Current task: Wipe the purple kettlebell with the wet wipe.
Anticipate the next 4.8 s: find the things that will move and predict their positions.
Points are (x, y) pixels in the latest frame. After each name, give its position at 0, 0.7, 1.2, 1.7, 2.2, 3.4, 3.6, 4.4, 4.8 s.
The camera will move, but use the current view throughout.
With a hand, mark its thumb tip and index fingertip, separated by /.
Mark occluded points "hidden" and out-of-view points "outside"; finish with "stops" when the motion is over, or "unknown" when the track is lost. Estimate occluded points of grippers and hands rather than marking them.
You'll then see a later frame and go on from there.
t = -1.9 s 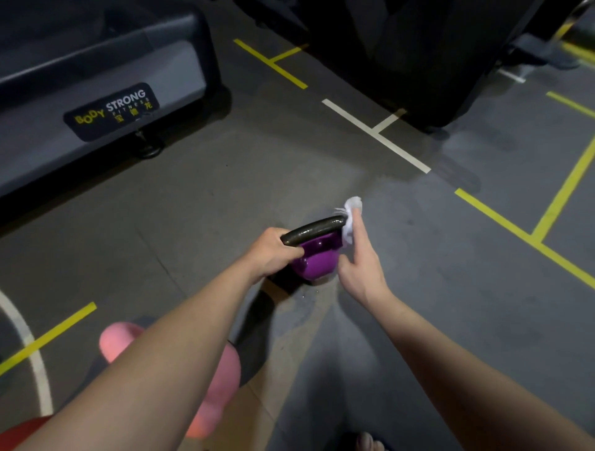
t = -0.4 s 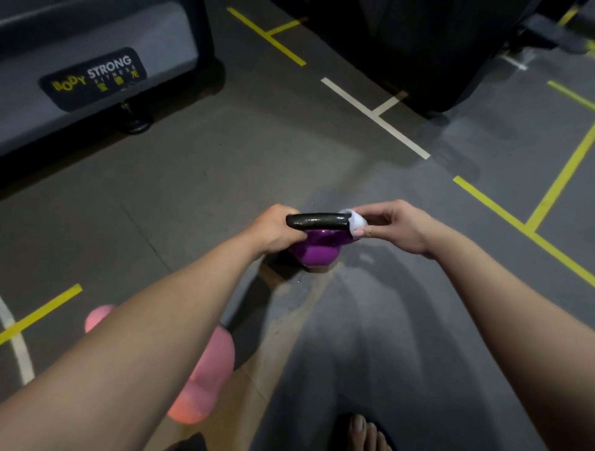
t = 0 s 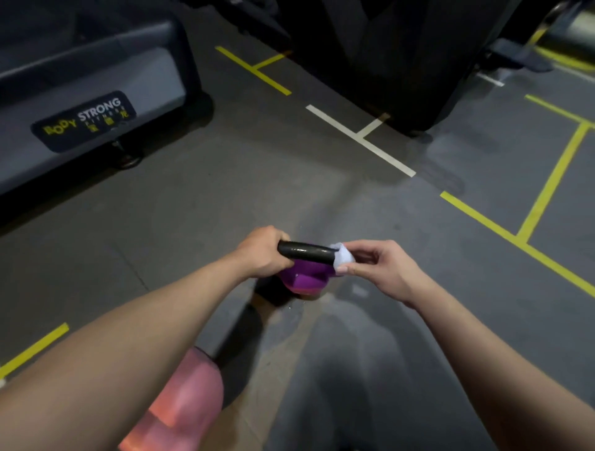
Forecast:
white wet wipe: (342, 257) (335, 254) (334, 248) (336, 249) (344, 251) (315, 274) (317, 269) (322, 272) (325, 273)
left hand: (287, 261)/(283, 259) (284, 250)/(281, 248) (287, 255)/(277, 254) (284, 254)/(280, 250) (289, 244)/(286, 241) (322, 224)/(313, 220) (321, 224)/(311, 219) stops
right hand: (341, 271)/(335, 253) (335, 263)/(335, 256) (320, 271)/(323, 250) (343, 243)/(318, 247) (357, 242)/(343, 246) (336, 264)/(327, 274) (342, 264)/(315, 261) (349, 259)/(327, 257) (344, 257)/(323, 268)

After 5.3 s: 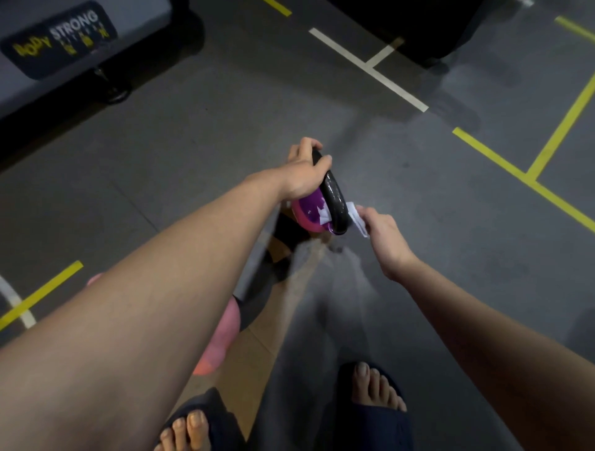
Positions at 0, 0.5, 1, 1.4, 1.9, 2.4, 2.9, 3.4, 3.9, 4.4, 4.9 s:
purple kettlebell with black handle: (319, 200) (320, 199) (320, 203) (319, 201) (319, 207) (318, 206) (321, 209) (320, 210) (329, 193) (316, 199) (324, 198)
white wet wipe: (348, 217) (339, 193) (345, 221) (329, 198) (323, 214) (316, 215) (336, 182) (330, 177) (331, 164) (328, 171) (337, 166)
left hand: (327, 157)/(318, 150) (326, 158)/(319, 151) (325, 164)/(320, 154) (324, 163)/(319, 154) (327, 166)/(329, 157) (314, 157)/(323, 144) (320, 157)/(332, 144) (326, 155)/(330, 134) (303, 197)/(301, 201) (294, 210)/(296, 200) (345, 188)/(324, 148)
right hand: (358, 207)/(339, 220) (356, 170)/(331, 186) (356, 207)/(334, 211) (340, 171)/(316, 188) (347, 196)/(325, 213) (338, 203)/(320, 212) (342, 177)/(323, 182) (326, 174)/(317, 188) (345, 150)/(330, 161) (335, 168)/(322, 170) (338, 159)/(324, 169)

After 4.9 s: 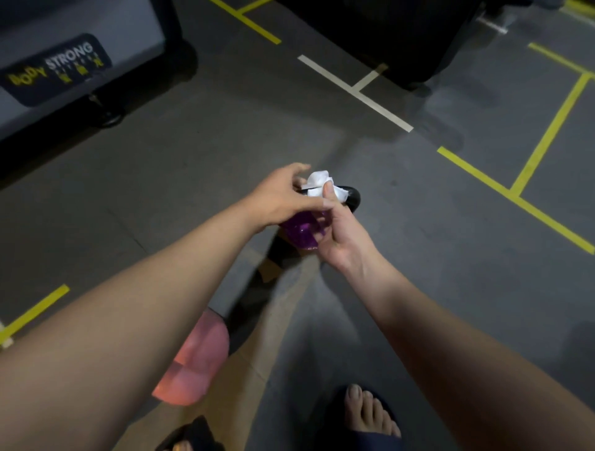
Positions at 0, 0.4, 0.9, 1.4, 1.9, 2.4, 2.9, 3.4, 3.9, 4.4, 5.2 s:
purple kettlebell with black handle: (311, 219) (314, 219) (313, 219) (314, 217) (312, 219) (313, 218) (314, 220) (314, 218) (322, 221) (292, 214) (280, 215)
white wet wipe: (324, 187) (329, 194) (319, 195) (348, 193) (340, 196) (348, 194) (351, 194) (356, 197) (357, 205) (360, 213) (297, 198)
left hand: (331, 209)/(311, 170) (317, 202)/(317, 188) (302, 215)/(300, 183) (301, 214)/(298, 193) (298, 220)/(295, 198) (300, 219)/(295, 196) (299, 218)/(295, 196) (300, 217)/(296, 197) (343, 200)/(339, 183) (273, 193)/(270, 182) (256, 197)/(256, 185)
right hand: (324, 181)/(312, 190) (333, 214)/(355, 205) (325, 207)/(317, 187) (342, 210)/(346, 190) (335, 204)/(338, 187) (339, 223)/(345, 202) (342, 211)/(346, 204) (348, 210)/(349, 201) (375, 211)/(363, 200) (375, 196)/(392, 215) (288, 217)/(293, 191)

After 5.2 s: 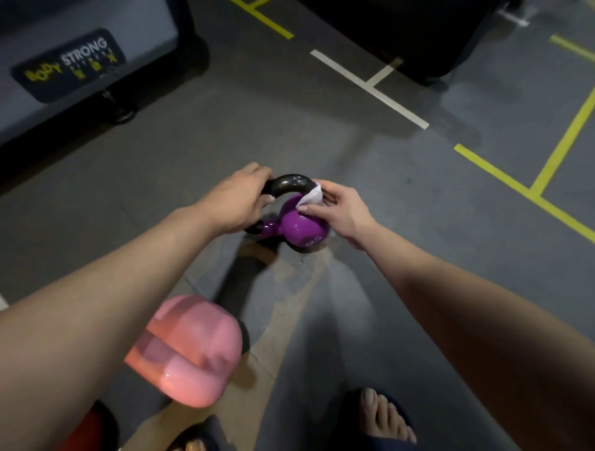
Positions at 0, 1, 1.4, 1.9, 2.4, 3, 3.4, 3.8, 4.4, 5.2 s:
purple kettlebell with black handle: (295, 214) (302, 214) (303, 214) (307, 211) (309, 213) (307, 208) (312, 201) (314, 201) (321, 193) (323, 197)
white wet wipe: (311, 196) (326, 207) (323, 206) (343, 208) (330, 210) (315, 213) (290, 215) (293, 219) (291, 230) (308, 239)
left hand: (271, 195)/(270, 183) (282, 191)/(283, 182) (282, 187)/(286, 179) (304, 187)/(300, 175) (318, 183)/(310, 172) (319, 180)/(305, 175) (317, 175)/(302, 174) (320, 174)/(301, 172) (321, 166)/(299, 170) (328, 164)/(309, 166)
right hand: (302, 216)/(307, 190) (325, 221)/(309, 196) (307, 224)/(307, 188) (334, 215)/(337, 209) (336, 221)/(336, 203) (325, 225)/(316, 219) (296, 225)/(283, 209) (299, 232)/(288, 212) (301, 233)/(293, 213) (295, 237)/(297, 227)

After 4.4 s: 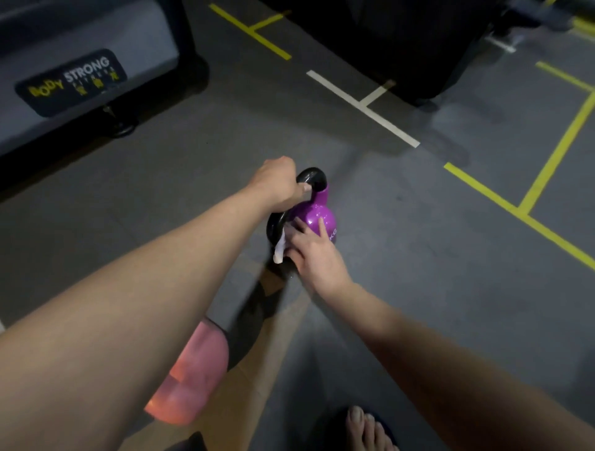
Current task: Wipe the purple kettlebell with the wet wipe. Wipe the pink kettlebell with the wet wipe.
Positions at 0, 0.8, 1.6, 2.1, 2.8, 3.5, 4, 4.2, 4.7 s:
purple kettlebell with black handle: (309, 210) (311, 214) (304, 216) (298, 218) (331, 218) (323, 219) (321, 213) (321, 218) (319, 225)
white wet wipe: (282, 245) (297, 254) (292, 256) (325, 228) (358, 242) (356, 242) (345, 239) (341, 250) (172, 279)
left hand: (311, 183)/(290, 187) (317, 181)/(299, 182) (308, 186)/(290, 193) (303, 193)/(283, 202) (332, 179)/(318, 179) (329, 257)/(309, 236) (309, 239)/(300, 233) (306, 246)/(291, 239) outside/(56, 300)
right hand: (291, 248)/(283, 228) (285, 252)/(287, 242) (282, 266)/(287, 247) (317, 228)/(319, 238) (353, 239)/(352, 238) (356, 242)/(350, 241) (343, 243)/(339, 251) (341, 252)/(332, 250) (165, 278)/(183, 286)

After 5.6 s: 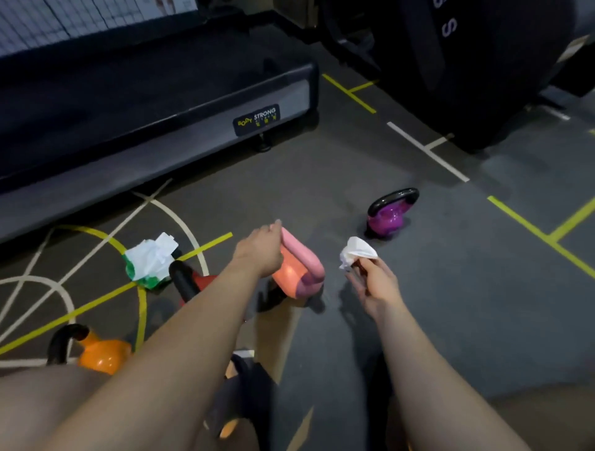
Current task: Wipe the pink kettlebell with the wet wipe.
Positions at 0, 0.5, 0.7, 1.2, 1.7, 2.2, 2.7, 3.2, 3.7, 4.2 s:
white wet wipe: (357, 252) (344, 271) (333, 273) (310, 286) (290, 290) (283, 293) (295, 291) (297, 289) (308, 277) (320, 245)
pink kettlebell: (297, 264) (296, 267) (294, 267) (293, 273) (281, 274) (281, 274) (286, 272) (291, 272) (292, 272) (294, 261)
left hand: (276, 249)/(276, 225) (287, 216)/(275, 213) (286, 220)/(284, 213) (287, 231)/(291, 218) (263, 237)/(272, 231) (260, 237)/(270, 232) (272, 235)/(279, 231) (278, 232)/(284, 231) (284, 224)/(284, 230) (276, 228)/(272, 231)
right hand: (356, 261)/(354, 252) (347, 281)/(342, 273) (337, 279)/(330, 273) (313, 296)/(305, 273) (301, 309)/(286, 283) (292, 308)/(275, 289) (306, 312)/(289, 278) (308, 305)/(293, 271) (307, 309)/(316, 267) (326, 277)/(325, 236)

